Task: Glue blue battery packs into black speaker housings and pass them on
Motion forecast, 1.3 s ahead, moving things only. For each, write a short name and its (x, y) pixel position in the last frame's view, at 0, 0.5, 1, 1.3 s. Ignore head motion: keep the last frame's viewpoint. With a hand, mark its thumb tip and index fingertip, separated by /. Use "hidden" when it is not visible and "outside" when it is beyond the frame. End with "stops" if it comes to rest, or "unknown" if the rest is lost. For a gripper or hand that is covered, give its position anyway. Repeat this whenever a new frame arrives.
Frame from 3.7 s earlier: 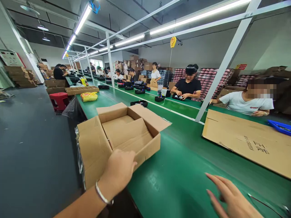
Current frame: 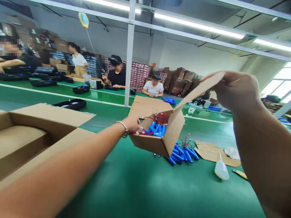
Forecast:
small cardboard box with hinged lid: (158, 130) (202, 159) (178, 157) (177, 153)
heap of blue battery packs with red wires: (156, 127) (184, 159) (161, 153) (161, 157)
right hand: (207, 80)/(205, 79) (213, 108)/(210, 109) (173, 115)/(171, 114) (175, 118)/(174, 117)

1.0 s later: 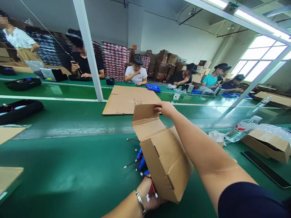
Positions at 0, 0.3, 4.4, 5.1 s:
small cardboard box with hinged lid: (165, 160) (161, 149) hidden hidden
black speaker housing: (18, 111) (18, 111) (57, 112) (92, 163)
heap of blue battery packs with red wires: (143, 162) (162, 158) stops
left hand: (161, 172)/(171, 175) (143, 174)/(160, 189) (65, 119)/(58, 122) (61, 193)/(63, 189)
right hand: (156, 109)/(154, 107) (159, 112)/(158, 110) (156, 173)/(151, 158) (144, 163)/(140, 157)

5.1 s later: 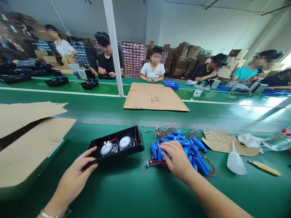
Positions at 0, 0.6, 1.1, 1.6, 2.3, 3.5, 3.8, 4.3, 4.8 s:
black speaker housing: (116, 146) (121, 155) (124, 164) (131, 169) stops
blue battery pack: hidden (160, 141) (139, 135) (130, 136) (128, 139) (130, 138) stops
translucent glue squeeze bottle: (236, 162) (236, 162) (236, 162) (236, 162) (236, 162) (224, 128) (185, 130) (140, 129) (133, 131)
right hand: (162, 153)/(158, 147) (154, 143)/(155, 138) (140, 137)/(142, 129) (132, 137)/(129, 133) (129, 138)/(126, 137) (216, 138)/(228, 126) (183, 134)/(181, 121) (123, 137)/(130, 122) (116, 142)/(120, 126)

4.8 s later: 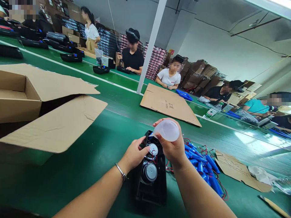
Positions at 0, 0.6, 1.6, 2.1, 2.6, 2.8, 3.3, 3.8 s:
translucent glue squeeze bottle: (167, 130) (165, 130) (166, 133) (169, 135) (173, 133) (174, 132) (199, 136) (257, 194)
left hand: (149, 147)/(145, 137) (149, 147)/(145, 137) (148, 147)/(144, 137) (144, 147)/(143, 137) (144, 147)/(144, 138) (144, 147)/(143, 137) (146, 143)/(143, 138) (146, 139)/(144, 143)
right hand: (156, 136)/(164, 122) (155, 135)/(162, 122) (155, 138)/(162, 124) (158, 139)/(164, 125) (162, 137)/(169, 125) (164, 135)/(170, 124) (202, 134)/(199, 125) (252, 190)/(279, 201)

